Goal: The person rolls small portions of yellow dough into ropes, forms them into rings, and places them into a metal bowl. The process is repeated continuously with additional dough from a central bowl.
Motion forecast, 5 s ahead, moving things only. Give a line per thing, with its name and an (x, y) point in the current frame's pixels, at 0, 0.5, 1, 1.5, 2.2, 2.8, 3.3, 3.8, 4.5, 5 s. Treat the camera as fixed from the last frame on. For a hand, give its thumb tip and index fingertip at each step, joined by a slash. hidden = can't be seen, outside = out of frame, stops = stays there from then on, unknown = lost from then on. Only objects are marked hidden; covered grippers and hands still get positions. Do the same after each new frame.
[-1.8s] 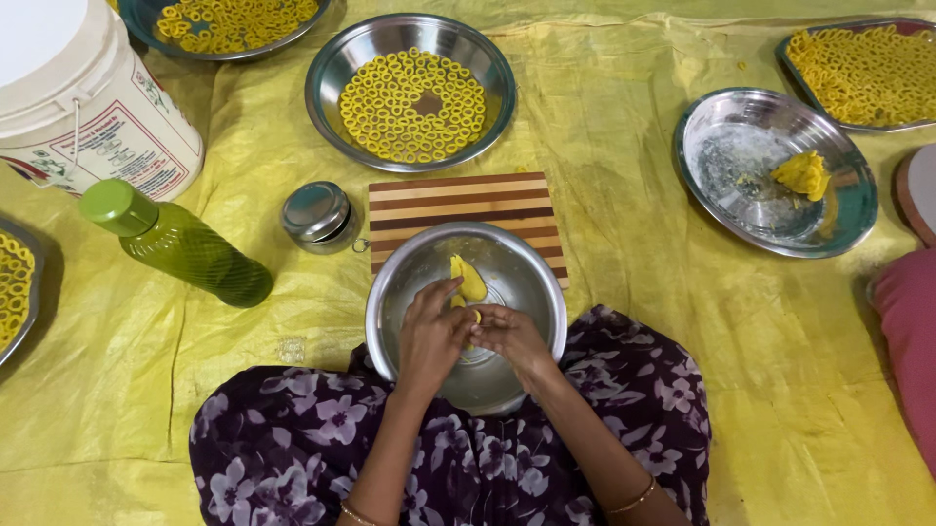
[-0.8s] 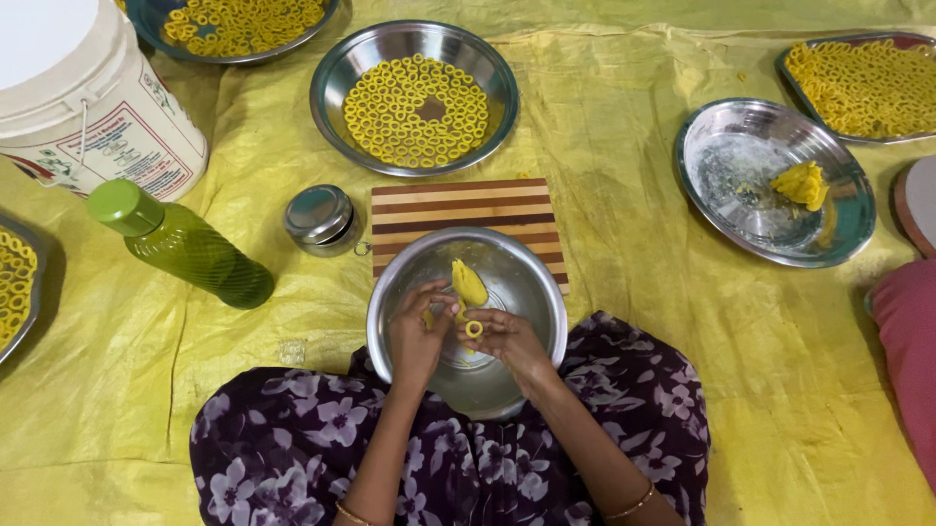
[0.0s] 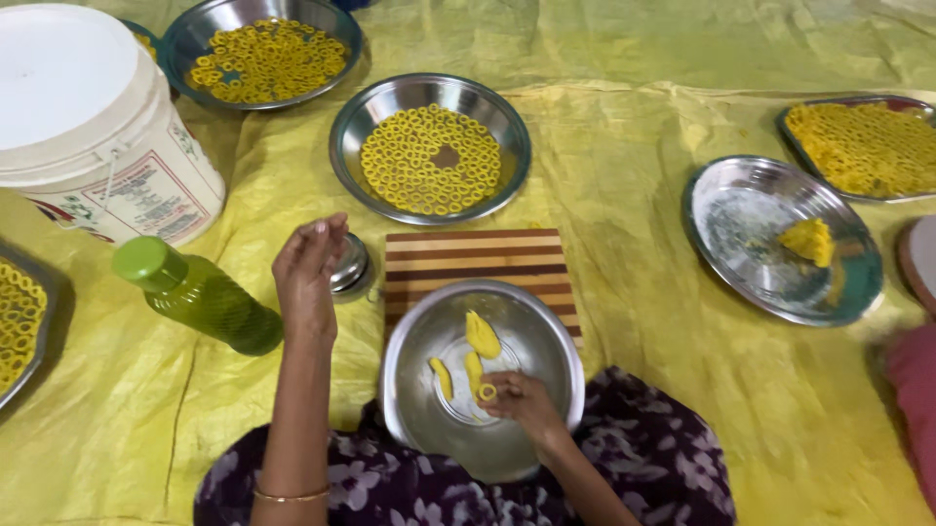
yellow dough ring: (487, 392) (456, 319) (447, 151) hidden hidden hidden hidden hidden hidden hidden
short yellow dough strip: (442, 377) (442, 377) (442, 377) (442, 377) (442, 377) (485, 390) (495, 405) (491, 411) (497, 414) (472, 431)
left hand: (321, 230)/(331, 226) (331, 239)/(338, 237) (326, 236)/(334, 234) (319, 234)/(329, 232) (425, 284)/(434, 279) (480, 392)/(486, 380) (491, 410)/(493, 391) (491, 412)/(492, 392) (493, 417)/(494, 396) (481, 420)/(485, 392)
right hand: (495, 400)/(489, 386) (465, 329)/(461, 320) (448, 150)/(443, 144) (449, 144)/(441, 129) (453, 415)/(464, 399) (487, 408)/(488, 389) (493, 421)/(493, 405) (494, 420)/(493, 407) (501, 420)/(496, 409) (510, 409)/(507, 399)

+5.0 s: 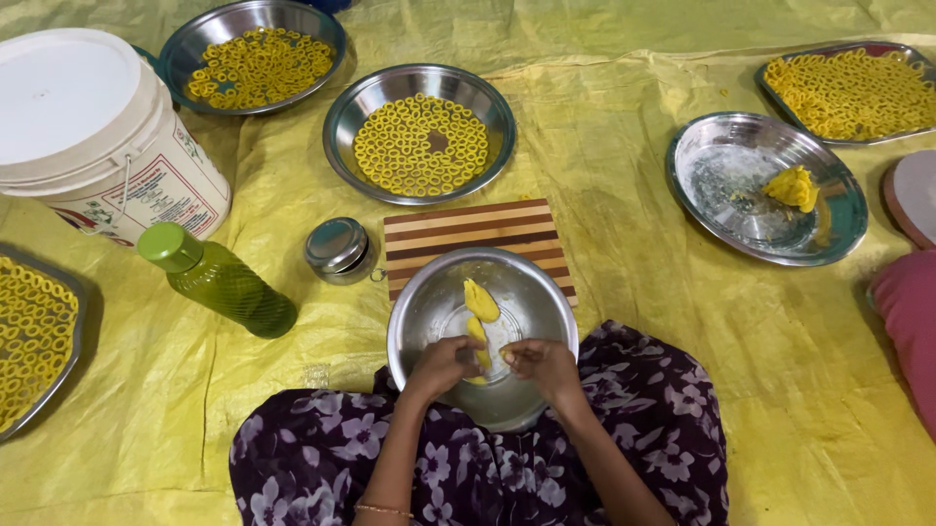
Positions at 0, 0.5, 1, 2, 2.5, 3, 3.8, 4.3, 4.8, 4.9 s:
thin yellow dough rope shaped into a ring: (507, 355) hidden hidden hidden (487, 349) hidden hidden hidden hidden hidden
left hand: (484, 369)/(486, 345) (453, 307)/(476, 292) (427, 325)/(471, 285) (439, 324)/(490, 310) (434, 315)/(501, 298) (432, 313)/(484, 292) (446, 319)/(478, 290) (444, 317)/(479, 289) (442, 327)/(476, 297) (439, 324)/(481, 300)
right hand: (510, 357)/(507, 349) (481, 377)/(461, 360) (464, 316)/(488, 278) (460, 298)/(480, 257) (474, 272)/(490, 239) (455, 288)/(479, 253) (462, 312)/(482, 279) (455, 313)/(484, 283) (464, 317)/(487, 288) (458, 321)/(468, 286)

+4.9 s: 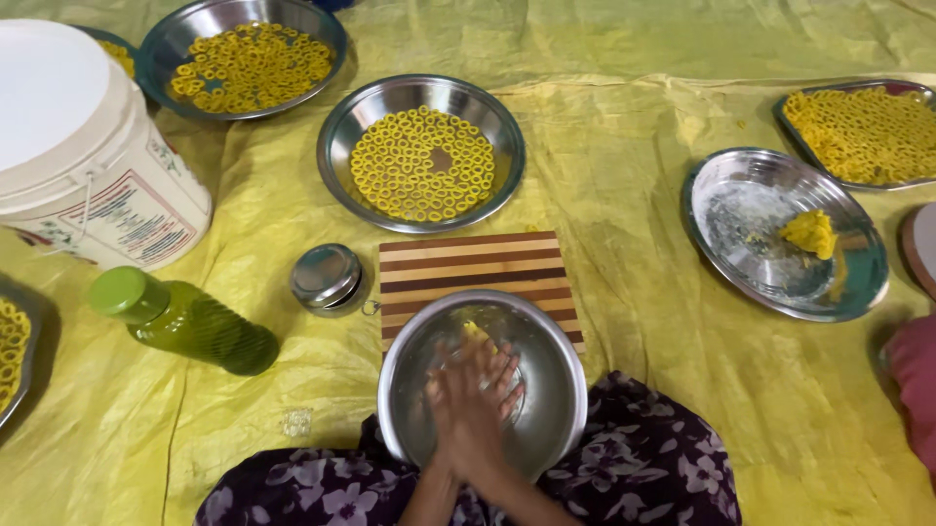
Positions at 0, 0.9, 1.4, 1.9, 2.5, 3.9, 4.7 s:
left hand: (438, 374)/(484, 344) (433, 364)/(485, 333) (442, 363)/(489, 336) (441, 363)/(497, 348) (433, 361)/(488, 333) (480, 384)/(490, 379) (494, 389)/(496, 380)
right hand: (458, 367)/(471, 328) (458, 356)/(486, 330) (473, 357)/(502, 331) (456, 359)/(483, 329) (458, 357)/(479, 327) (521, 385)/(508, 367) (511, 385)/(511, 373)

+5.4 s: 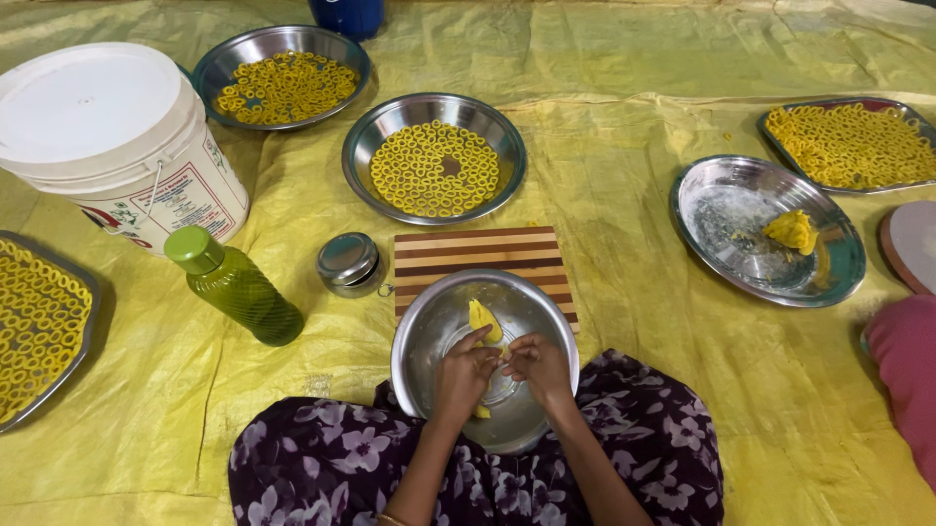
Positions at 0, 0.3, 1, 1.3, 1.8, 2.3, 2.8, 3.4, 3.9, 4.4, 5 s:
thin yellow dough rope shaped into a ring: (503, 352) (503, 354) (475, 336) (470, 336) (467, 344) hidden hidden hidden hidden hidden hidden
yellow dough ring: hidden hidden hidden hidden hidden (484, 373) (487, 357) (486, 365) (471, 285) (464, 148) hidden
left hand: (497, 360)/(498, 351) (495, 360)/(494, 353) (470, 335)/(476, 333) (467, 332)/(477, 329) (463, 328)/(472, 330) (470, 333)/(478, 331) (486, 360)/(483, 356) (471, 327)/(461, 314) (342, 228)/(349, 229) (330, 202)/(341, 204) (333, 203)/(343, 202)
right hand: (512, 355)/(513, 349) (510, 357)/(511, 347) (491, 393)/(476, 396) (488, 397)/(475, 398) (489, 396)/(475, 395) (493, 374)/(482, 362) (491, 370)/(487, 348) (482, 371)/(477, 354) (475, 286)/(466, 282) (465, 147)/(465, 136) (459, 145)/(455, 140)

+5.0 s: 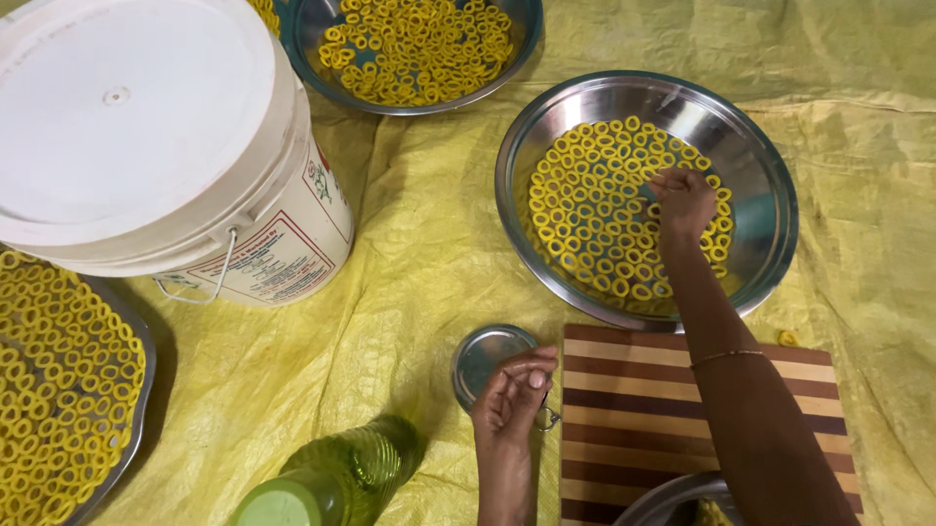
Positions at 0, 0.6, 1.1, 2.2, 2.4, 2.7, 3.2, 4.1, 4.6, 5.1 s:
left hand: (538, 370)/(551, 364) (541, 371)/(552, 366) (546, 373)/(558, 369) (542, 373)/(558, 369) (542, 375)/(556, 369) (544, 374)/(558, 369) (546, 378)/(557, 370) (547, 376)/(560, 370) (543, 375)/(556, 369) (515, 360)/(518, 351)
right hand: (669, 181)/(663, 170) (664, 182)/(662, 183) (688, 180)/(672, 176) (658, 191)/(658, 190) (647, 201)/(650, 199) (649, 199)/(649, 197) (640, 207)/(651, 207) (662, 199)/(663, 194) (653, 193)/(656, 188) (763, 521)/(745, 508)

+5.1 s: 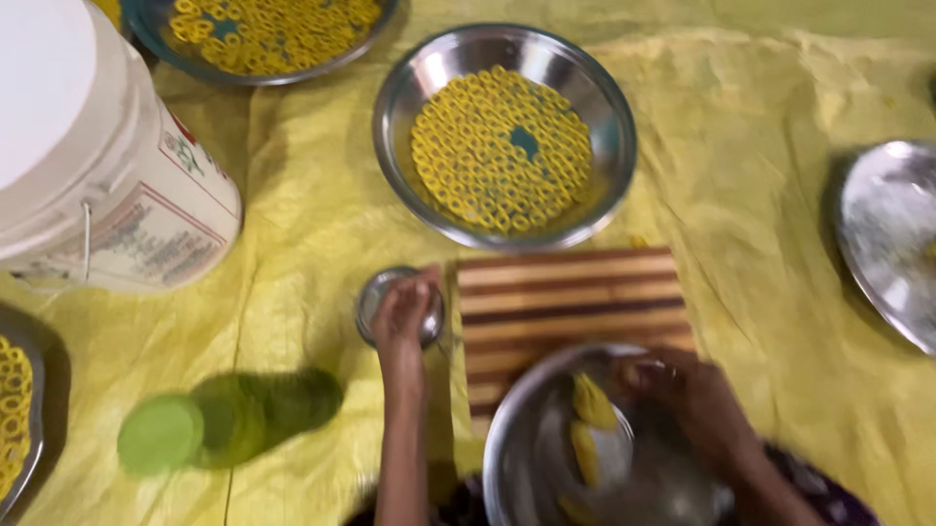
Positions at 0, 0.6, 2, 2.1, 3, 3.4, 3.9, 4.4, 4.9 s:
short yellow dough strip: (573, 510) (573, 510) (571, 439) (578, 444) (599, 461) (597, 459) (607, 464) (605, 462) (598, 487)
left hand: (422, 286)/(425, 280) (594, 465)/(595, 457) (581, 460)/(575, 431) (590, 471)/(590, 439) (623, 503)/(609, 454) (617, 494)/(601, 453) (623, 494)/(615, 456) (610, 488)/(607, 467) (612, 473)/(611, 443)
right hand: (645, 385)/(633, 380) (609, 513)/(595, 506) (594, 510)/(587, 509) (603, 500)/(597, 496) (634, 503)/(624, 485) (642, 474)/(622, 470) (639, 490)/(626, 471) (629, 493)/(630, 479) (626, 512)/(620, 494)

